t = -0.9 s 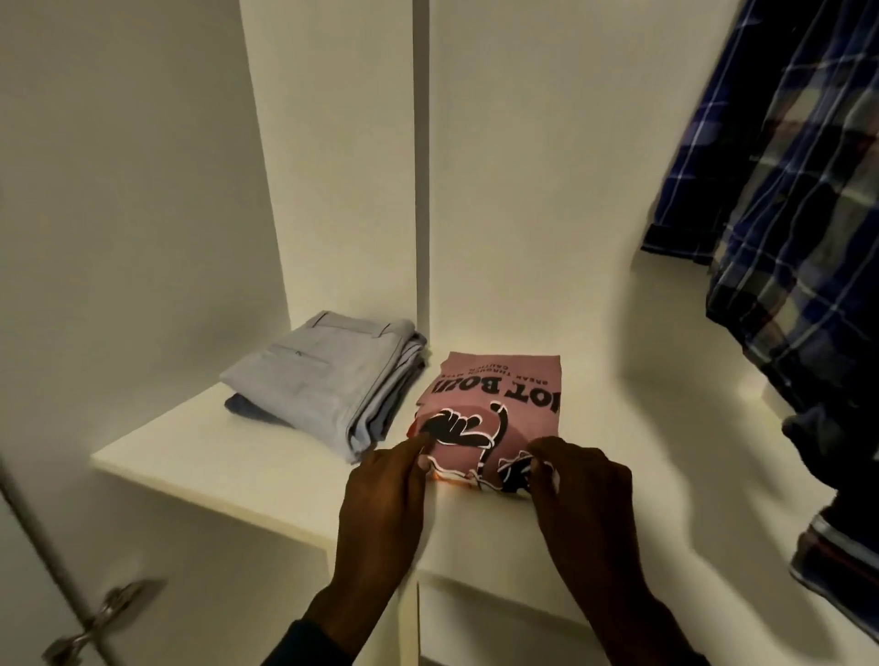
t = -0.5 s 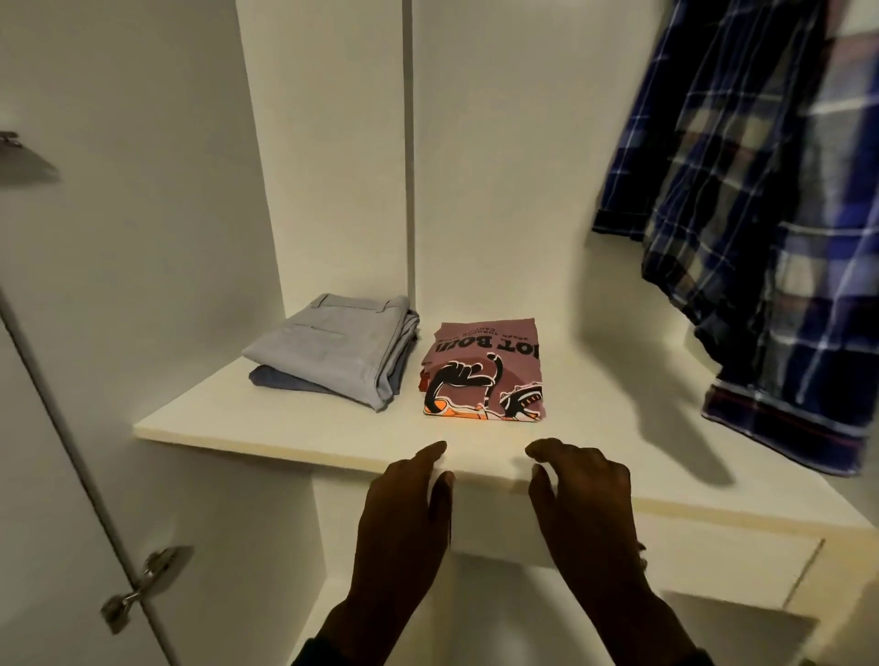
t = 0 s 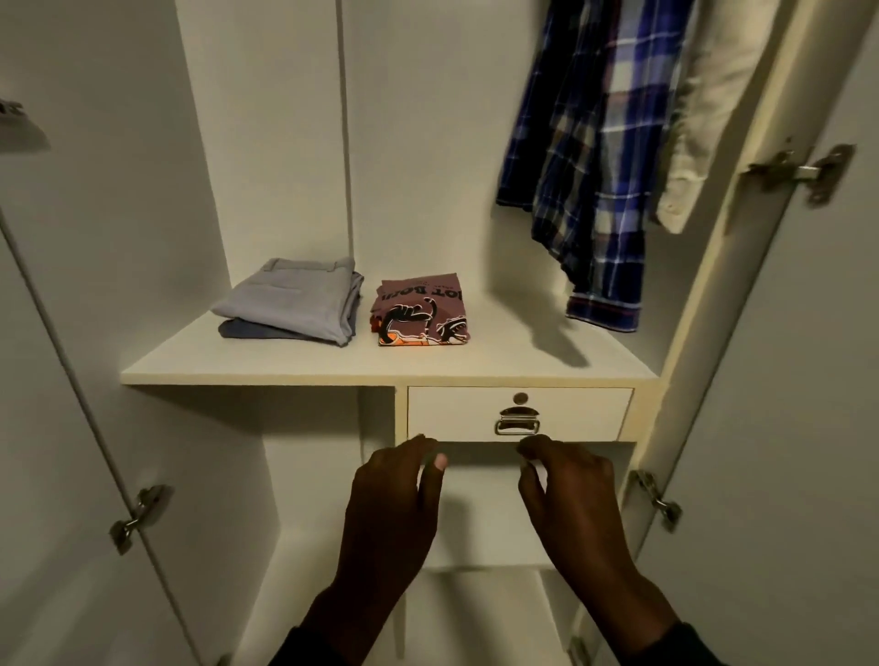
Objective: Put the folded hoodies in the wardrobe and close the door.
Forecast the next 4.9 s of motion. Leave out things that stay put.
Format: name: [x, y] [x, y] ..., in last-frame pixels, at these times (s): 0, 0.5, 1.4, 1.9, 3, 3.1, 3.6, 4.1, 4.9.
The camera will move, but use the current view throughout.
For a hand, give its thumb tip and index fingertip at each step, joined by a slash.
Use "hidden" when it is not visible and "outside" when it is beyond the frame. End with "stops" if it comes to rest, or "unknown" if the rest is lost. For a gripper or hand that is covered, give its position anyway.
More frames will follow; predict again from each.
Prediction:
light wood wardrobe door with black handle and keyhole: [790, 426] [790, 426] outside [875, 409] [604, 274] [596, 270] [575, 253] [565, 264] [565, 264]
left hand: [437, 458]/[435, 450] outside outside outside/[840, 590] [426, 345]/[421, 333] [424, 340]/[418, 328] [423, 318]/[420, 311] [396, 344]/[395, 341] outside
right hand: [531, 482]/[518, 458] outside unknown

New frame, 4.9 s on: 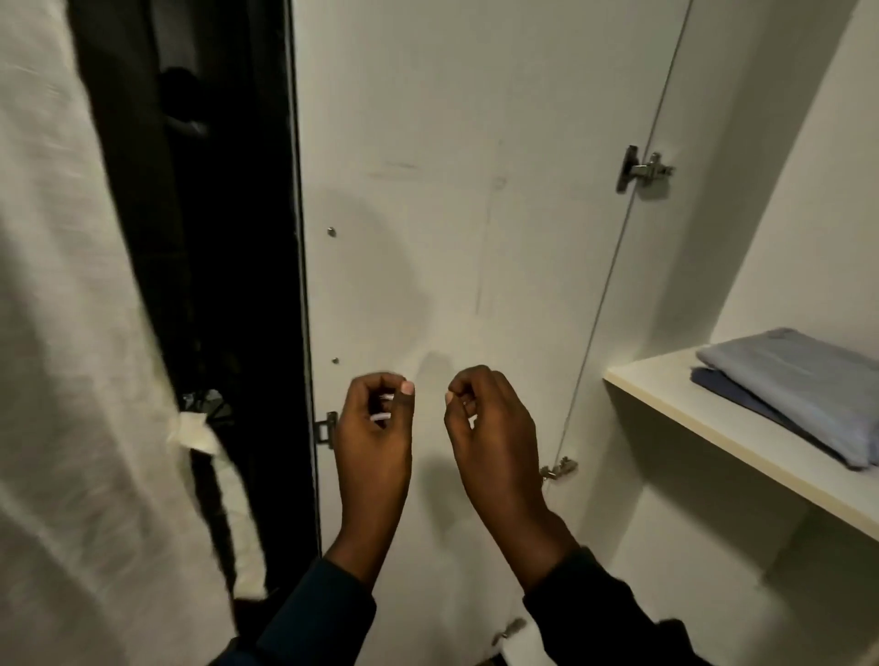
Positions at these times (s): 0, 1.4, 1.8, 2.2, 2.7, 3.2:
light wood wardrobe door with black handle: [460, 316] [728, 377] [798, 368] [814, 350] [805, 342] [787, 352]
left hand: [405, 385]/[402, 380] [699, 525]/[694, 491] [850, 543]/[846, 534] outside outside outside
right hand: [453, 395]/[450, 393] [742, 477]/[802, 433] outside outside outside outside

